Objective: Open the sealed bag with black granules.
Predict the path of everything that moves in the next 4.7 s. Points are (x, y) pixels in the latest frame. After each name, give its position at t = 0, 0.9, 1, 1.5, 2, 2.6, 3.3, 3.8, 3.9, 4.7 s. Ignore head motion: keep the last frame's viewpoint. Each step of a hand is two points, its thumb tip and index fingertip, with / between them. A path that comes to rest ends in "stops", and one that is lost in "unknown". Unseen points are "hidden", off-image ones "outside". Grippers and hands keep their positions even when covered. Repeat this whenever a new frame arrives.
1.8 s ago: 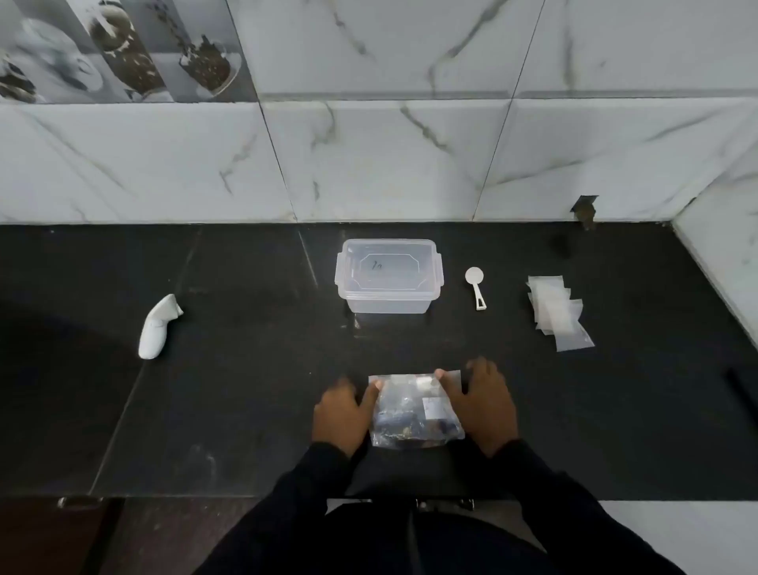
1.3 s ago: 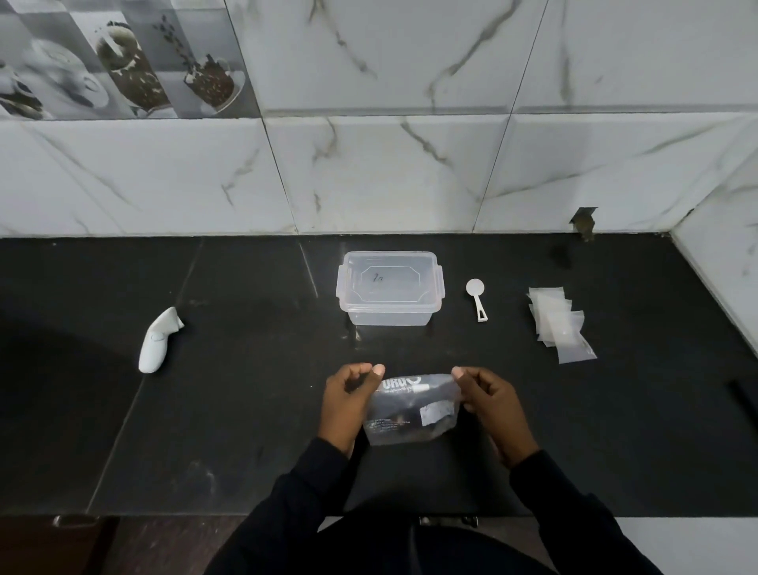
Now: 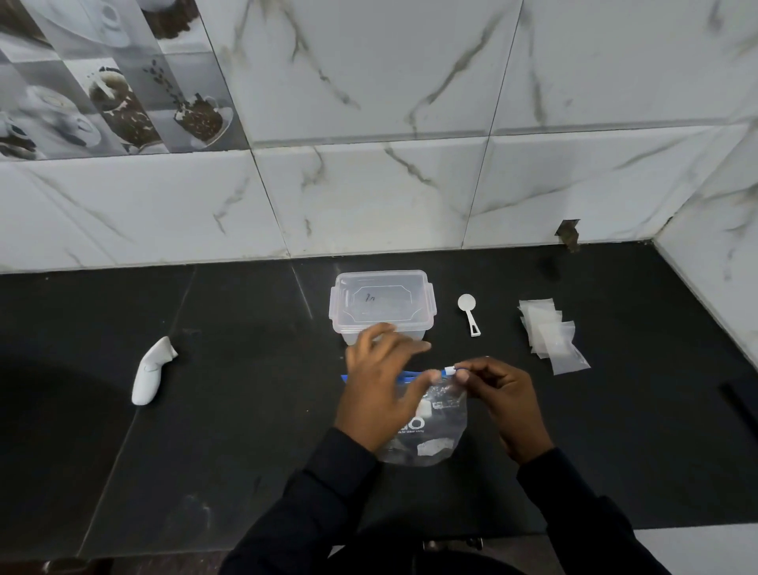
clear zip bag with blue seal: (426, 423) (426, 417) (424, 416) (421, 415) (424, 426) (420, 422) (418, 408) (420, 412) (415, 405) (414, 409)
left hand: (435, 371)/(427, 350) (407, 376)/(403, 381) (392, 378)/(390, 381) (362, 384)/(358, 388) (399, 385)/(393, 413) (385, 401)/(376, 388) (400, 422)/(408, 403) (399, 399)/(415, 398) (390, 387)/(410, 392) (401, 413)/(387, 401)
right hand: (459, 375)/(455, 370) (463, 372)/(460, 372) (469, 373)/(465, 371) (473, 372)/(469, 367) (440, 390)/(439, 399) (450, 410)/(430, 407) (450, 394)/(445, 399) (445, 398)/(435, 389) (435, 400)/(421, 393) (433, 396)/(426, 392)

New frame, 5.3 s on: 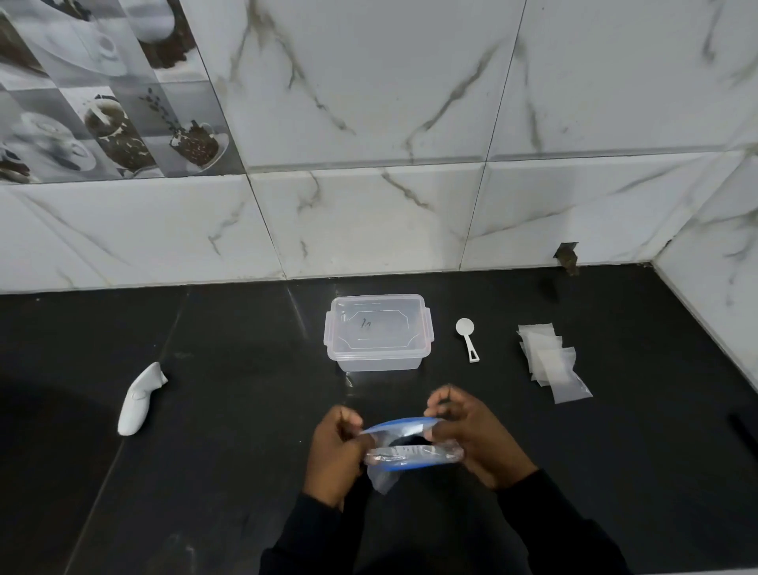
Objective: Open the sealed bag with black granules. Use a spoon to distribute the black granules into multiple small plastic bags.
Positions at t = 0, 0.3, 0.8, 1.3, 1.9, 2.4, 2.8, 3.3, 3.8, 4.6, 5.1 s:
clear zip bag with blue seal: (409, 451) (410, 449) (408, 445) (407, 440) (427, 436) stops
white plastic spoon: (467, 337) (467, 337) (467, 337) (467, 337) (467, 337) (467, 337) (467, 337) (467, 337) (467, 337) (468, 336) (473, 312)
small clear plastic bag: (565, 377) (565, 377) (565, 377) (565, 377) (565, 377) (569, 377) (574, 379) (568, 366) (534, 368) (465, 382) (454, 342)
left hand: (373, 442)/(365, 434) (391, 452)/(405, 434) (379, 434)/(402, 410) (383, 423)/(400, 417) (477, 386)/(469, 363) (560, 368)/(539, 357) (567, 365)/(551, 351) (561, 362)/(540, 352) (510, 364)/(531, 365) (451, 365)/(461, 373) (425, 334)/(444, 330)
right hand: (427, 440)/(426, 412) (423, 440)/(405, 438) (427, 464)/(421, 430) (402, 444)/(414, 441) (474, 404)/(469, 399) (576, 376)/(587, 378) (575, 392)/(580, 387) (579, 363)/(587, 353) (535, 359)/(537, 361) (460, 347)/(483, 348) (465, 326)/(473, 331)

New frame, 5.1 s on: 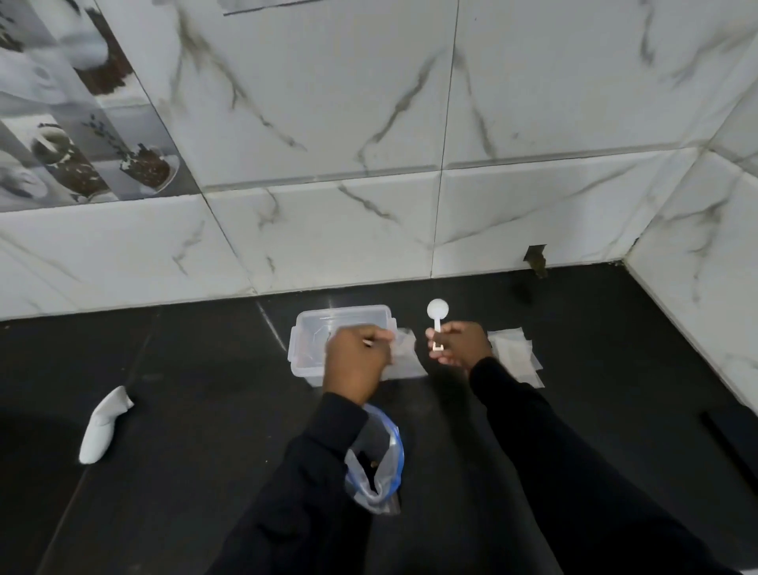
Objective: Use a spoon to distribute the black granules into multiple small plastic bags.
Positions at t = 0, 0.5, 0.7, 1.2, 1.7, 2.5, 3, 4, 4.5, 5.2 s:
clear zip bag with blue seal: (377, 460) (377, 460) (377, 460) (353, 459) (364, 448) (375, 458) (375, 458) (382, 446) (377, 442) (387, 451)
white plastic spoon: (437, 321) (380, 412) (368, 439) (369, 447) (378, 439) (399, 396) (362, 437) (383, 429) (385, 428) (411, 420)
small clear plastic bag: (403, 356) (276, 490) (308, 553) (348, 526) (345, 512) (349, 448) (354, 464) (361, 503) (364, 490) (341, 494)
left hand: (377, 349)/(395, 344) (274, 444)/(285, 458) (333, 500)/(309, 531) (352, 468)/(352, 479) (355, 467)/(349, 481) (334, 440)/(353, 424) (349, 449)/(362, 431) (348, 474)/(360, 473) (357, 462)/(372, 454) (342, 474)/(343, 470)
right hand: (427, 337)/(435, 341) (395, 413)/(394, 412) (376, 429)/(378, 429) (387, 442)/(387, 447) (392, 438)/(404, 438) (421, 403)/(422, 409) (379, 454)/(380, 457) (399, 431)/(412, 439) (394, 431)/(391, 429) (428, 419)/(439, 425)

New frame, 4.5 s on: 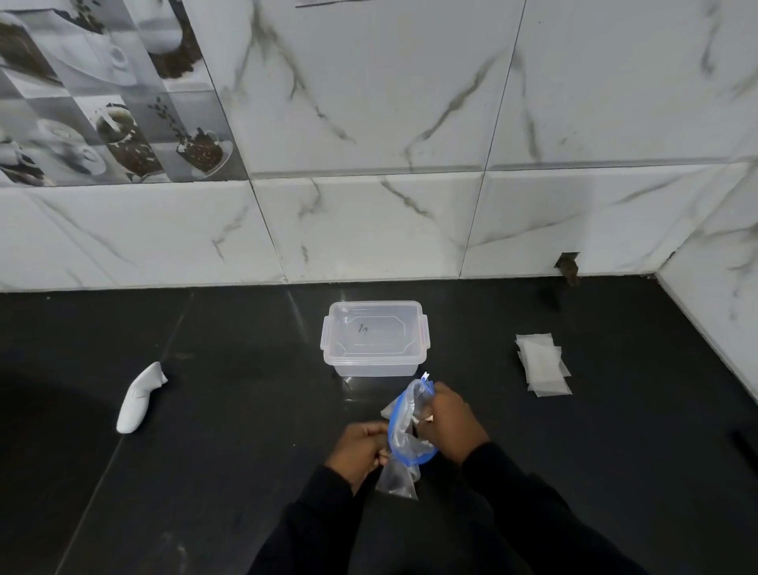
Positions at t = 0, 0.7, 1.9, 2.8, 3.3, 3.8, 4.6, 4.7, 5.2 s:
white plastic spoon: (417, 420) (444, 414) (457, 374) (430, 430) stops
small clear plastic bag: (397, 477) (377, 478) (384, 429) (382, 423) (390, 343) (498, 352) (593, 450) (585, 451) (585, 451)
left hand: (388, 451)/(403, 444) (375, 460)/(376, 457) (367, 425)/(383, 405) (362, 417)/(378, 404) (377, 324)/(374, 308) (481, 363)/(478, 370) (569, 419)/(552, 424) (552, 389)/(536, 387) (533, 370)/(535, 371)
right hand: (426, 423)/(423, 421) (461, 414)/(471, 420) (472, 394)/(471, 393) (404, 414)/(398, 393) (400, 326)/(408, 320) (497, 352)/(495, 354) (616, 446)/(621, 451) (602, 406)/(607, 414) (544, 377)/(553, 378)

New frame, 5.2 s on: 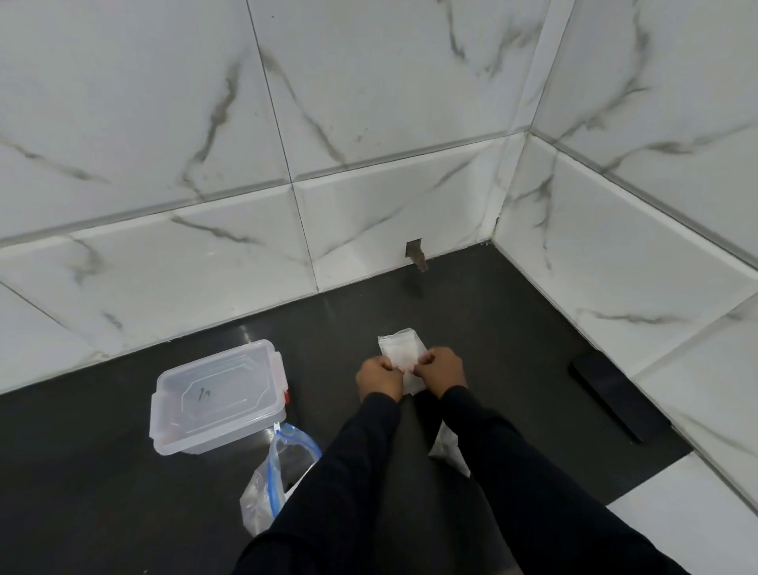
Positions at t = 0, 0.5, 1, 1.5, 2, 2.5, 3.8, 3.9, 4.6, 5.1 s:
clear zip bag with blue seal: (275, 479) (275, 479) (275, 479) (275, 479) (283, 500) (281, 500) outside outside outside (231, 526)
white plastic spoon: (298, 489) (298, 489) (298, 489) (298, 489) (290, 486) (282, 490) (221, 508) (216, 514) (307, 457) (291, 463)
small clear plastic bag: (407, 368) (369, 386) (227, 486) outside outside outside (224, 533) (224, 535) outside (284, 535)
left hand: (399, 373)/(398, 375) (354, 383)/(360, 394) (218, 480)/(219, 485) (189, 553)/outside (258, 566)/(270, 563) (246, 553)/(259, 549) (218, 523)/(228, 496) (219, 525)/(228, 498) outside (267, 538)/(277, 524)
right hand: (413, 373)/(421, 372) (383, 368)/(379, 367) (240, 474)/(241, 460) (301, 445)/(308, 454) (301, 481)/(309, 476) (317, 471)/(320, 489) (249, 525)/(250, 519) (243, 525)/(254, 516) (318, 456)/(320, 463) (300, 457)/(306, 460)

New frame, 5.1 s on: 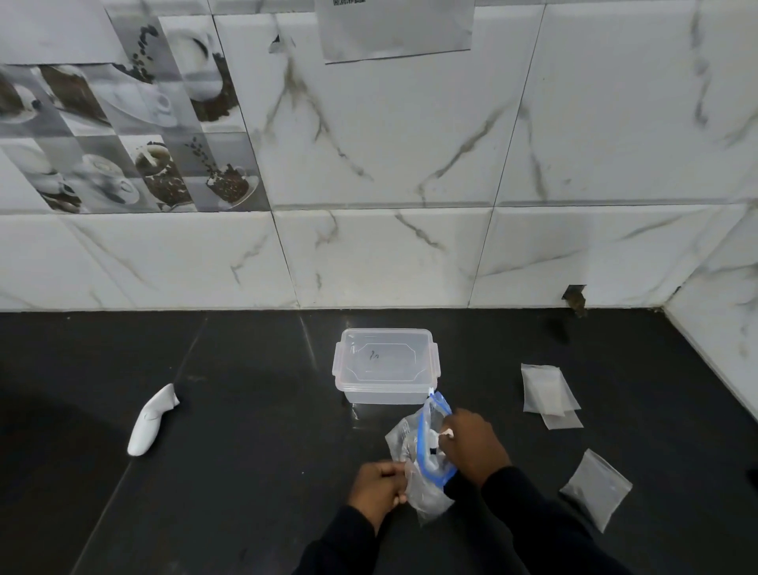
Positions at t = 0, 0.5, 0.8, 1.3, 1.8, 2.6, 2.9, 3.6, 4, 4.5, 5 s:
white plastic spoon: (438, 437) (445, 428) (455, 423) (444, 392) (420, 430) (445, 444) stops
small clear plastic bag: (425, 492) (419, 492) (414, 495) (413, 439) (413, 445) (408, 437) (402, 397) (410, 281) (488, 288) (626, 426) (600, 484)
left hand: (407, 490)/(417, 482) (402, 481)/(415, 473) (395, 487)/(403, 482) (396, 433)/(404, 421) (404, 435)/(404, 415) (388, 435)/(396, 422) (382, 375)/(389, 386) (390, 249)/(376, 228) (461, 295)/(459, 293) (586, 426)/(592, 433) (580, 469)/(570, 469)
right hand: (447, 436)/(448, 441) (458, 435)/(466, 445) (475, 423)/(484, 433) (465, 402)/(466, 405) (436, 451)/(436, 446) (437, 423)/(454, 441) (404, 411)/(395, 388) (427, 248)/(435, 223) (498, 288)/(498, 283) (642, 441)/(647, 434) (624, 488)/(641, 479)

